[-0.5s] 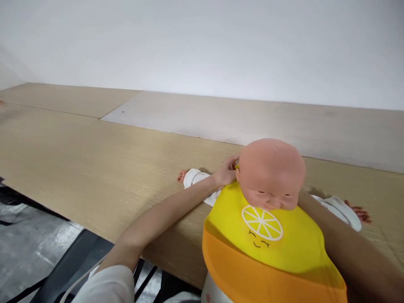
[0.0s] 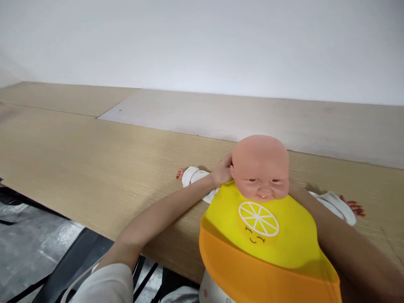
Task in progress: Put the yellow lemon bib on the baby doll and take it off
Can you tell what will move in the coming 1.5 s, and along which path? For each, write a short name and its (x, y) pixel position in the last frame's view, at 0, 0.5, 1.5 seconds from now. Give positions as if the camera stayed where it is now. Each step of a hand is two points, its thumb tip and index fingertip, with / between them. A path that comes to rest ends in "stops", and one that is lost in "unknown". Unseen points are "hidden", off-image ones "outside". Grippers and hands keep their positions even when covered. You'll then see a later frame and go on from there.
baby doll in white pajamas: (260, 266) (258, 267) (251, 252)
yellow lemon bib: (259, 236) (258, 235) (247, 218)

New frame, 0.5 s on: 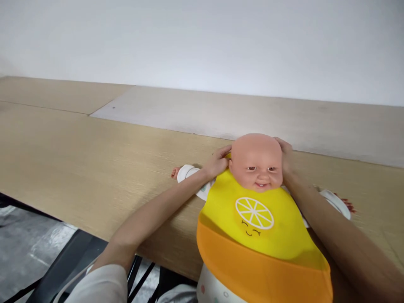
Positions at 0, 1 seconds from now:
baby doll in white pajamas: (254, 263) (247, 248)
yellow lemon bib: (254, 231) (244, 216)
left hand: (228, 165)/(244, 150) (224, 159)/(232, 162)

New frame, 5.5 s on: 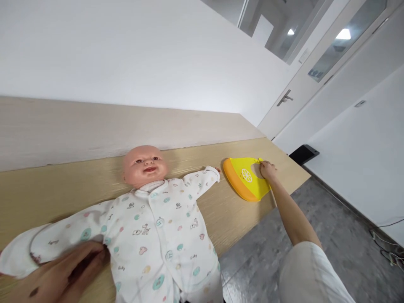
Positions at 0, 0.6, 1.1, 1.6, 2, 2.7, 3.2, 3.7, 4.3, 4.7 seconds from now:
baby doll in white pajamas: (164, 244) (164, 244) (166, 247) (163, 248) (146, 213) (138, 161) (139, 164) (140, 169) stops
left hand: (162, 144)/(150, 138) (111, 262)/(111, 247) (140, 221)/(129, 223) (140, 216)/(128, 212) (119, 170)/(128, 161) (112, 129)/(123, 129) (121, 137)/(131, 137) (125, 144)/(131, 145) (125, 148)/(126, 148) unknown
right hand: (262, 165)/(258, 162) (201, 173)/(200, 174) (165, 185)/(165, 185) (166, 178)/(159, 171) (156, 143)/(151, 143) (143, 117)/(144, 124) (146, 128)/(145, 133) (147, 136)/(149, 141) (151, 138)/(158, 141) (158, 180)/(168, 179)

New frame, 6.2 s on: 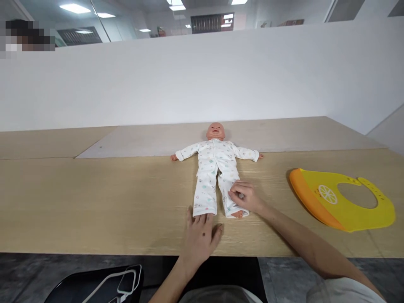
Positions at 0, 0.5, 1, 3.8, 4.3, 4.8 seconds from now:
yellow lemon bib: (333, 198) (333, 198) (333, 198) (319, 179) (261, 145) (225, 151)
left hand: (221, 227)/(222, 211) (216, 233)/(223, 212) (206, 175)/(208, 170) (186, 158)/(190, 149) (224, 134)/(228, 131) (200, 128)/(210, 134)
right hand: (230, 191)/(235, 197) (230, 190)/(235, 197) (234, 182)/(237, 187) (340, 143)/(342, 139) unknown

